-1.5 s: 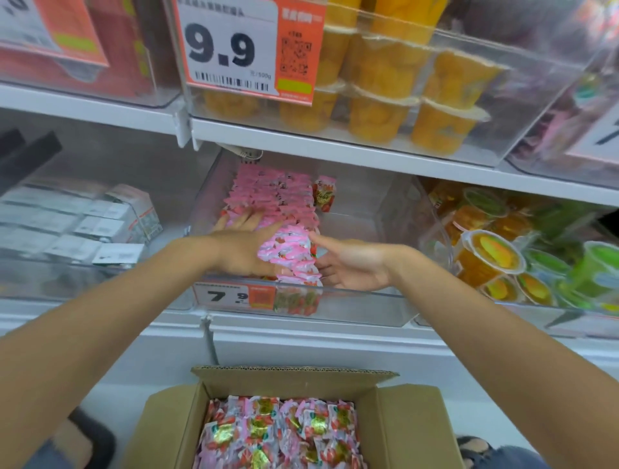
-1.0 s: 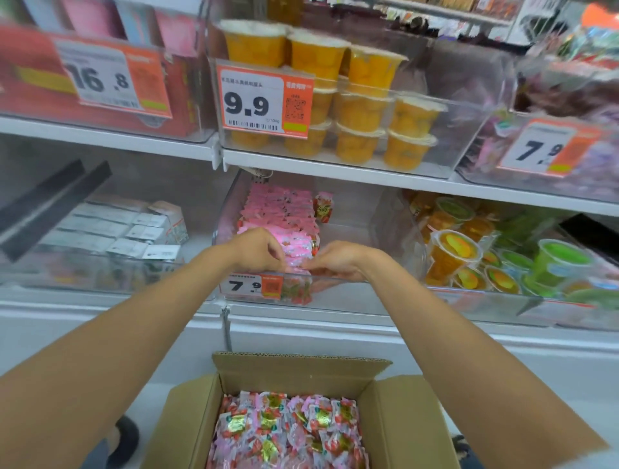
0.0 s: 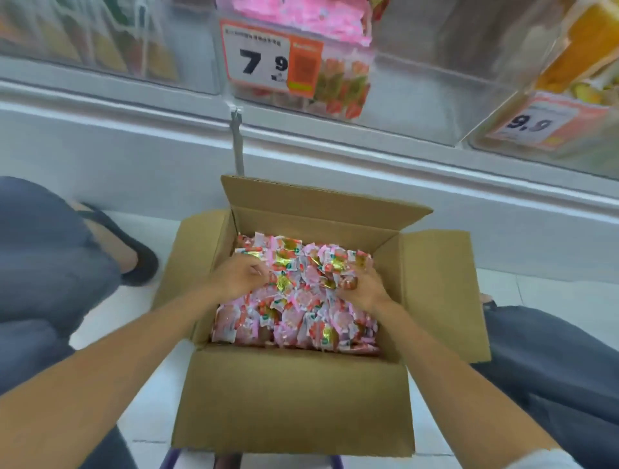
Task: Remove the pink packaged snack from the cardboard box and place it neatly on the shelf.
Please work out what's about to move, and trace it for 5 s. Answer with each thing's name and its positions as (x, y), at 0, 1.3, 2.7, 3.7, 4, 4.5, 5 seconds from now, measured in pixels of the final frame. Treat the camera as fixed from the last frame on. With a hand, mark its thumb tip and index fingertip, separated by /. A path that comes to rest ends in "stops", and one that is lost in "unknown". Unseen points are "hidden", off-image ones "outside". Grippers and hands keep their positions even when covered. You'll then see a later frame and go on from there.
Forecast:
bunch of pink snack packets: hidden (269, 276) (252, 263) (277, 275) (273, 260) (297, 202) (364, 94)
left hand: (267, 282)/(268, 285) (280, 280)/(264, 264) (256, 263)/(256, 251) (283, 276)/(272, 266) (279, 261)/(273, 252) (306, 184)/(301, 190) (392, 70)/(381, 99)
right hand: (334, 291)/(349, 260) (315, 264)/(310, 268) (286, 261)/(286, 246) (339, 265)/(341, 256) (299, 272)/(277, 253) (311, 204)/(305, 227) (370, 92)/(357, 105)

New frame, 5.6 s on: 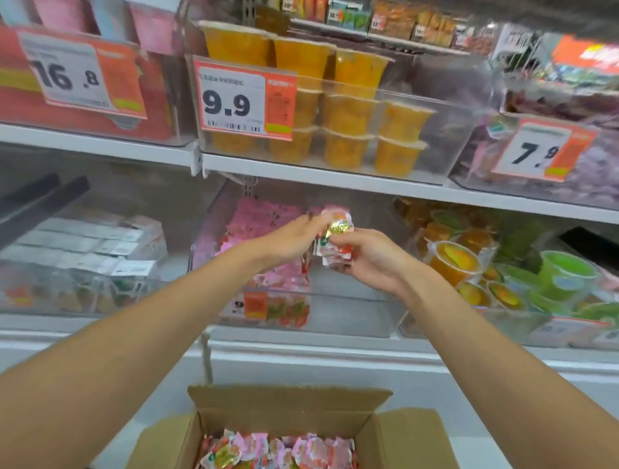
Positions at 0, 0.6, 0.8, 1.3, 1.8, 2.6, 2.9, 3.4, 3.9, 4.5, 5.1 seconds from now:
bunch of pink snack packets: (334, 235) (319, 230) (318, 229) (313, 228) (311, 229) stops
left hand: (329, 213)/(323, 215) (299, 229)/(294, 207) (298, 228)/(297, 207) (297, 228)/(293, 207) (297, 228)/(293, 206) (291, 278)/(288, 278) (243, 452)/(244, 446) outside outside outside outside
right hand: (327, 244)/(321, 240) (307, 251)/(309, 241) (314, 251)/(317, 248) (308, 252)/(308, 248) (310, 250)/(313, 252) (321, 279)/(317, 270) outside/(313, 436) outside (285, 446)/(276, 448) outside outside/(239, 466)

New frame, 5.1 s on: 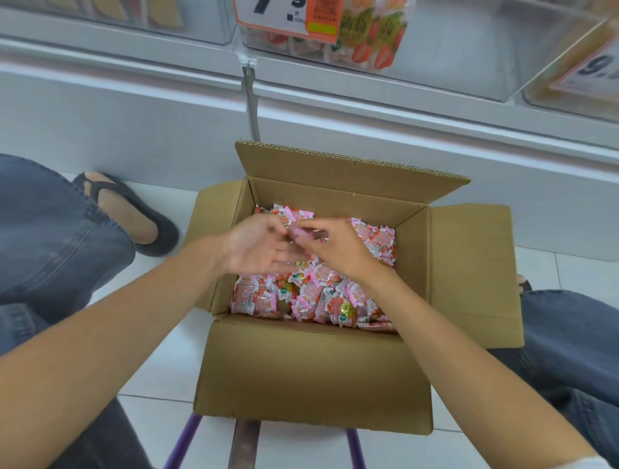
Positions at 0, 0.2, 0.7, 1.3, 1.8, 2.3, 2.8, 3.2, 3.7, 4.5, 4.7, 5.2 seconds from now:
bunch of pink snack packets: (298, 232) (295, 232) (249, 223) (267, 223) (238, 211) (255, 216) (251, 217) (288, 204) (381, 27) outside outside outside
left hand: (293, 239)/(310, 244) (311, 253)/(304, 237) (261, 241)/(264, 231) (272, 223)/(277, 217) (241, 213)/(241, 202) (266, 228)/(263, 209) (258, 222)/(257, 205) (282, 192)/(285, 185) (429, 67)/(367, 8) outside outside outside
right hand: (293, 241)/(292, 224) (297, 232)/(296, 232) (299, 265)/(308, 255) (267, 215)/(268, 208) (278, 224)/(285, 217) (292, 221)/(292, 217) (294, 235)/(291, 233) (303, 209)/(307, 216) (386, 30)/(353, 24) outside outside outside

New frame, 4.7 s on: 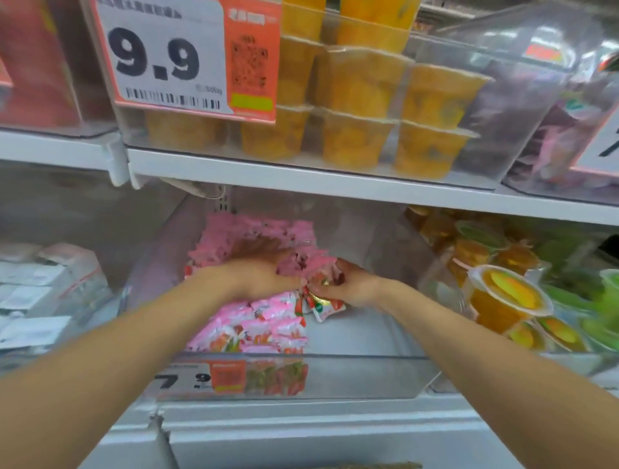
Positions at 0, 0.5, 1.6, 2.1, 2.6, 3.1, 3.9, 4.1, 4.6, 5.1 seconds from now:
left hand: (311, 280)/(302, 244) (311, 279)/(305, 237) (305, 272)/(306, 241) (300, 272)/(301, 240) outside outside outside outside outside outside
right hand: (303, 290)/(313, 278) (309, 297)/(306, 287) (303, 308)/(303, 291) (312, 296)/(336, 263) outside/(301, 467) outside outside outside outside outside

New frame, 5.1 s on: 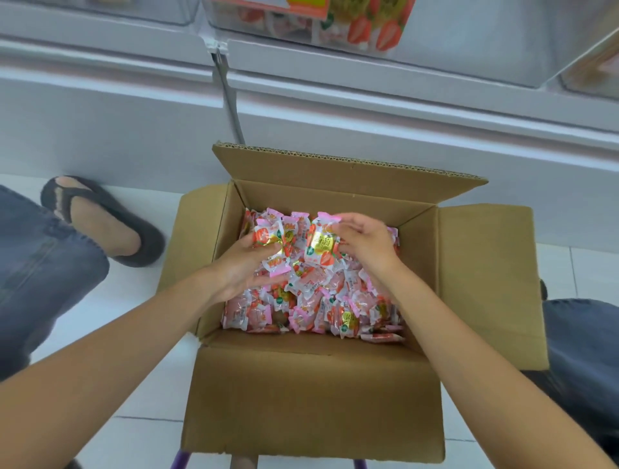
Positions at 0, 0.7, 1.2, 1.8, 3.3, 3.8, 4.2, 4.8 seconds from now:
bunch of pink snack packets: (272, 244) (297, 223) (313, 217) (265, 237) (284, 227) (325, 158) (377, 70) outside
left hand: (284, 246)/(274, 232) (304, 240)/(303, 217) (308, 232)/(314, 215) (270, 253)/(271, 233) (288, 240)/(280, 220) (289, 114)/(330, 138) (367, 3)/(401, 33) outside
right hand: (334, 227)/(329, 222) (323, 239)/(325, 226) (339, 217)/(335, 216) (345, 257)/(346, 239) (319, 237)/(317, 235) (371, 181)/(361, 163) (407, 85)/(369, 73) outside

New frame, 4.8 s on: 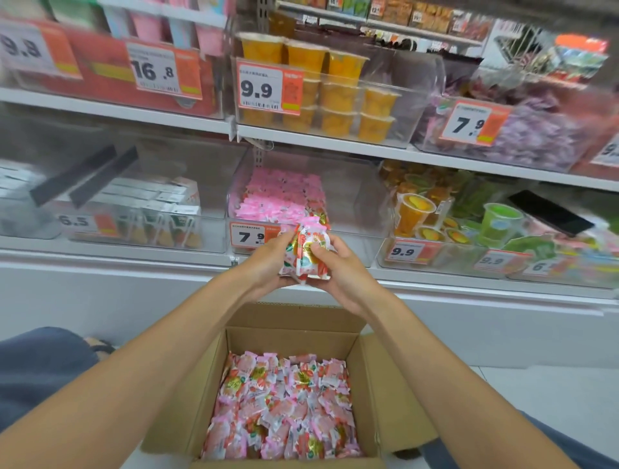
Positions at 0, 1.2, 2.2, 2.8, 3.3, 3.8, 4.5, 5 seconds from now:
bunch of pink snack packets: (308, 251) (325, 228) (322, 229) (320, 221) stops
left hand: (295, 232)/(317, 248) (312, 214)/(310, 206) (318, 222)/(320, 198) (312, 213)/(320, 198) (322, 204)/(319, 200) (314, 214)/(319, 205) (312, 222)/(305, 221) (247, 374)/(252, 376)
right hand: (310, 246)/(307, 238) (318, 231)/(321, 231) (316, 233)/(320, 232) (320, 227)/(318, 212) (314, 228)/(325, 224) (319, 229)/(322, 225) (328, 223)/(331, 221) (318, 416)/(325, 392)

